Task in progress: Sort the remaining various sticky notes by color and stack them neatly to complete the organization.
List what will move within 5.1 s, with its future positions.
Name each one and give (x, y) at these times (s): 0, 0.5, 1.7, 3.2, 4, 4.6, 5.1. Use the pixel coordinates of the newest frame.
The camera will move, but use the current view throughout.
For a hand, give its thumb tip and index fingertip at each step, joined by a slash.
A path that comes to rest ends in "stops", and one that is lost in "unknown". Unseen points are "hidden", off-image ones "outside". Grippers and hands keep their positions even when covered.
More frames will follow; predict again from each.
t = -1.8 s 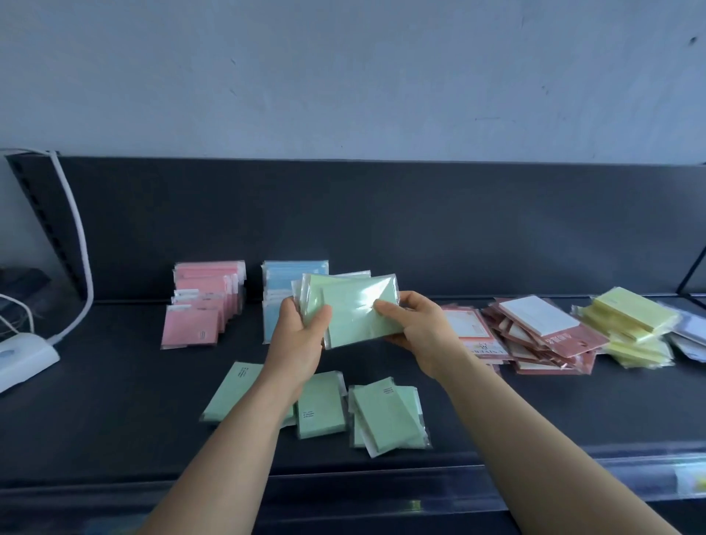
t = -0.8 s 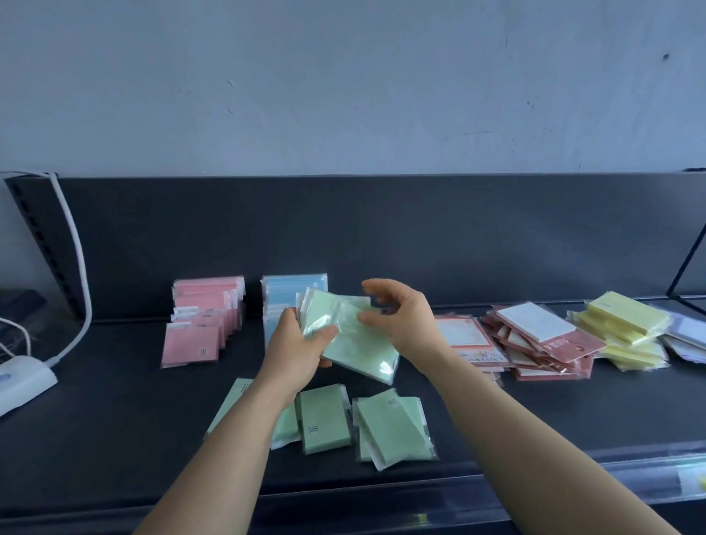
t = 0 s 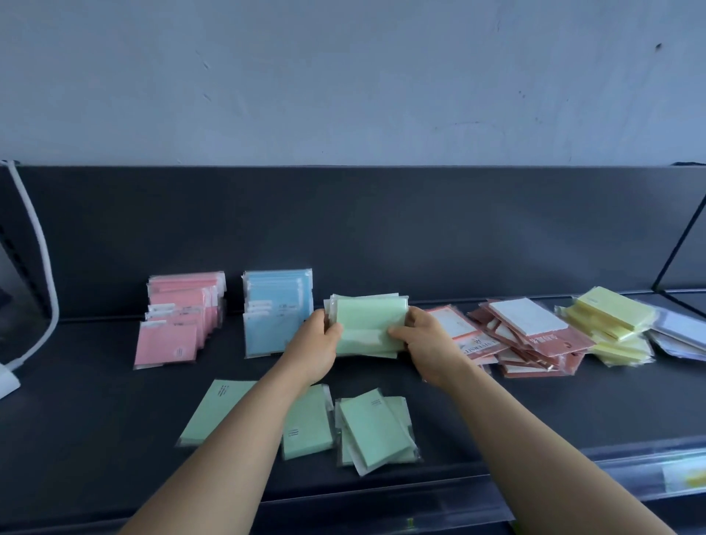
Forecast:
stack of large green sticky note packs: (367, 324) (368, 318) (359, 305) (365, 314) (373, 316) (365, 300) (365, 302)
left hand: (337, 320)/(338, 328) (348, 313)/(340, 318) (355, 308)/(342, 288) (362, 327)/(355, 296) (346, 327)/(341, 314) (338, 310)/(343, 301) (342, 322)/(344, 300)
right hand: (389, 335)/(383, 320) (385, 320)/(394, 306) (376, 317)/(385, 304) (369, 330)/(382, 286) (401, 334)/(394, 312) (395, 318)/(386, 287) (383, 321)/(384, 294)

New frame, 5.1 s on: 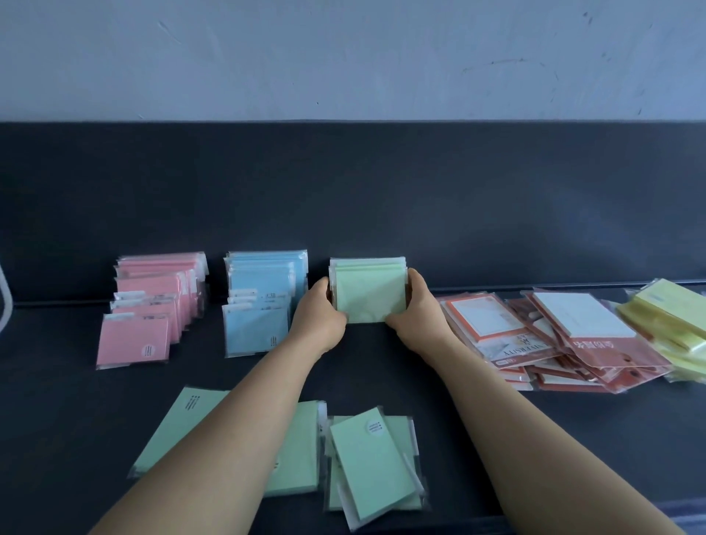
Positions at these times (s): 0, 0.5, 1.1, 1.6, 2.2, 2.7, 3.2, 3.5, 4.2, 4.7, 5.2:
stack of large green sticky note packs: (368, 290) (370, 311) (372, 299) (366, 281) stops
square green sticky note pack: (179, 426) (179, 426) (179, 426) (179, 426) (179, 426) (179, 426) (155, 430) (92, 451) (51, 438) (222, 392) (290, 429)
square green sticky note pack: hidden hidden hidden hidden hidden (233, 432) (233, 432) (233, 432) (226, 404) (291, 376) (332, 352)
left hand: (341, 314)/(344, 288) (357, 315)/(346, 298) (356, 311)/(340, 280) (341, 299)/(323, 268) (347, 281)/(324, 264) (245, 403)/(222, 354) (157, 440)/(157, 415) (64, 454)/(85, 438) (32, 443)/(36, 398) (260, 391)/(256, 366) (281, 359)/(319, 366)
right hand: (389, 314)/(392, 283) (386, 311)/(395, 289) (393, 313)/(386, 280) (394, 305)/(398, 267) (380, 285)/(414, 242) (311, 437)/(324, 349) (292, 487)/(306, 394) (216, 486)/(227, 382) (194, 475)/(217, 375) (254, 467)/(279, 338) (312, 427)/(336, 322)

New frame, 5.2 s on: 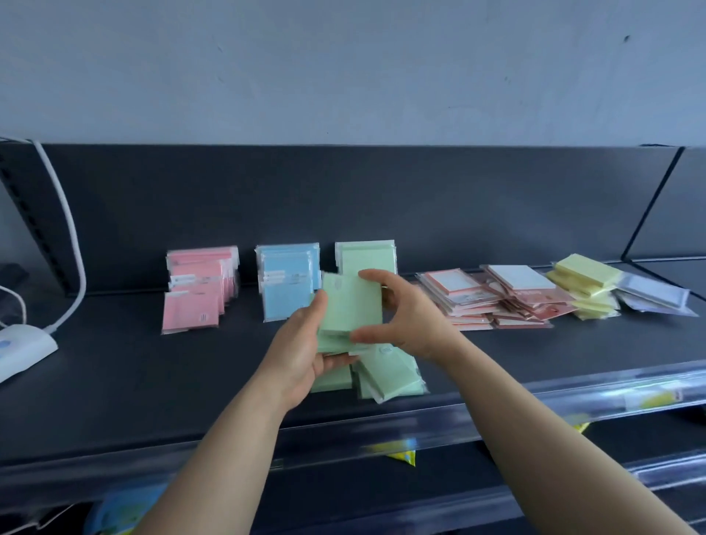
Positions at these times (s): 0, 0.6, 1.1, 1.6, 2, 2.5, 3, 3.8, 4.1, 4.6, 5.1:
square green sticky note pack: (334, 343) (318, 359) (322, 361) (305, 366) hidden hidden hidden hidden hidden hidden hidden
square green sticky note pack: (352, 304) (312, 331) (308, 333) (296, 335) (325, 320) (315, 299) (322, 295) (332, 289) (335, 294) (343, 283) hidden
square green sticky note pack: (379, 375) (379, 375) (379, 375) (397, 366) (387, 342) (362, 311) (360, 301) (381, 278) (389, 275) (385, 273) (383, 293)
small green sticky note pack: (390, 372) (397, 352) (405, 355) (425, 358) (440, 360) stops
left hand: (327, 295)/(349, 304) (305, 328)/(300, 319) (302, 329)/(296, 321) (290, 334)/(285, 322) (320, 315)/(320, 301) (334, 299)/(326, 296) (342, 282)/(343, 279) (343, 274)/(352, 273) (330, 282)/(336, 275) (349, 275)/(348, 265) (367, 302)/(360, 287)
right hand: (350, 338)/(358, 276) (388, 376)/(391, 322) (383, 373)/(379, 335) (391, 388)/(387, 329) (384, 329)/(382, 287) (372, 314)/(385, 297) (370, 297)/(374, 285) (386, 283)/(389, 271) (394, 290)/(394, 277) (386, 291)/(384, 278) (405, 315)/(393, 286)

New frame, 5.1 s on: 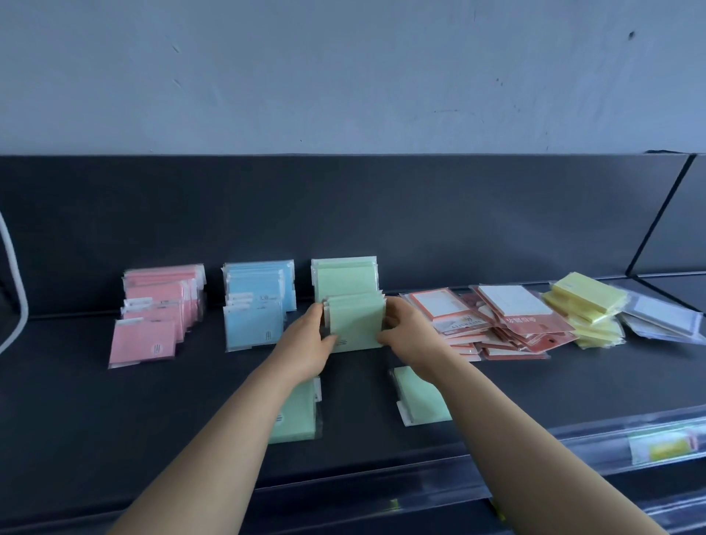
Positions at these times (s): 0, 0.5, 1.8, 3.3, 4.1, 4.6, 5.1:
square green sticky note pack: (356, 322) (352, 300) (350, 306) (348, 288) stops
small green sticky note pack: (297, 413) (297, 413) (297, 413) (329, 351) (342, 304) (348, 301) (348, 300)
small green sticky note pack: (420, 396) (420, 396) (420, 396) (370, 344) (355, 320) stops
left hand: (339, 330)/(333, 311) (336, 305)/(322, 294) (334, 321)/(314, 293) (324, 360)/(325, 346) (340, 316)/(329, 306) (338, 327)/(328, 311) (335, 318)/(319, 300)
right hand: (383, 344)/(372, 309) (380, 307)/(365, 293) (366, 325)/(375, 305) (386, 352)/(386, 347) (369, 325)/(368, 314) (364, 335)/(372, 306) (364, 325)/(373, 307)

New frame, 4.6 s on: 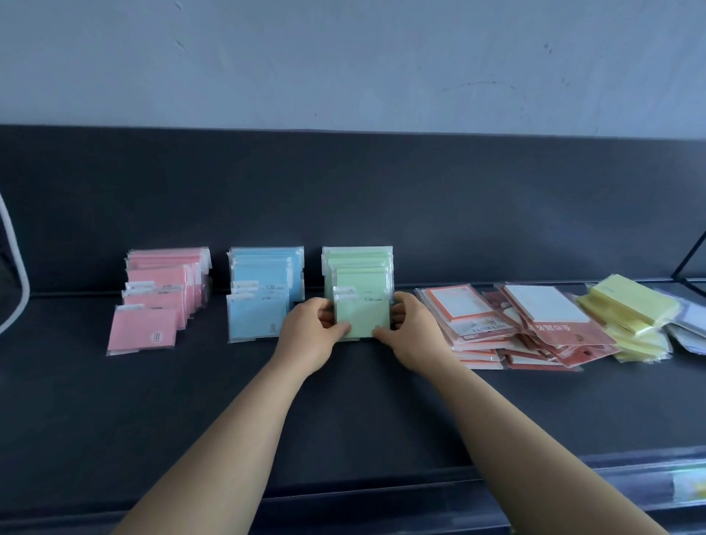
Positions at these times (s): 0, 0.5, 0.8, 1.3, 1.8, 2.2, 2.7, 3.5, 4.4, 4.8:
stack of orange-bordered white note packs: (466, 322) (466, 322) (466, 322) (466, 322) (470, 326) (473, 324) (448, 358) (456, 361) (348, 380) (403, 387)
left hand: (348, 323)/(337, 304) (344, 313)/(328, 292) (348, 331)/(327, 304) (345, 315)/(330, 297) (459, 312)/(446, 336) (488, 323)/(465, 328) (455, 359)/(442, 348) (435, 340)/(396, 329) (320, 358)/(334, 360) (407, 387)/(402, 369)
right hand: (375, 332)/(386, 301) (375, 323)/(386, 303) (380, 330)/(394, 302) (390, 329)/(409, 300) (513, 314)/(508, 306) (521, 315)/(511, 303) (515, 358)/(515, 300) (504, 306)/(510, 313) (485, 371)/(464, 348) (475, 406)/(417, 363)

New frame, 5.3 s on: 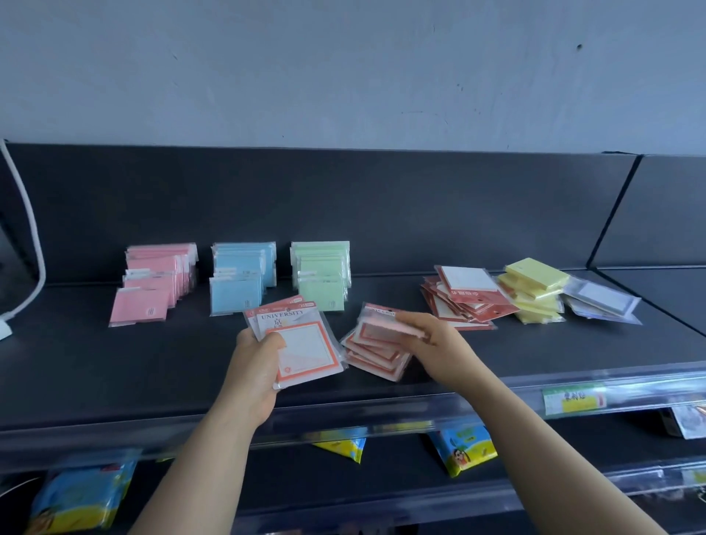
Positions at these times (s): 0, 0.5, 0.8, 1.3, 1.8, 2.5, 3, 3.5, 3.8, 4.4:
stack of orange-bordered white note packs: (298, 344) (322, 328) (292, 348) (303, 343) (319, 343) (295, 343) (307, 342) (368, 313) (372, 316) (387, 273)
left hand: (282, 341)/(285, 324) (318, 327)/(306, 311) (280, 342)/(276, 329) (298, 341)/(291, 326) (314, 309)/(304, 322) (288, 338)/(282, 330) (305, 335)/(298, 328) (367, 322)/(351, 284) (367, 338)/(349, 299) (378, 287)/(369, 279)
right hand: (395, 333)/(392, 313) (389, 343)/(382, 294) (380, 339)/(382, 321) (372, 356)/(379, 315) (345, 364)/(336, 331) (372, 379)/(382, 330) (376, 331)/(368, 319) (374, 331)/(375, 303) (384, 345)/(380, 308) (405, 297)/(397, 267)

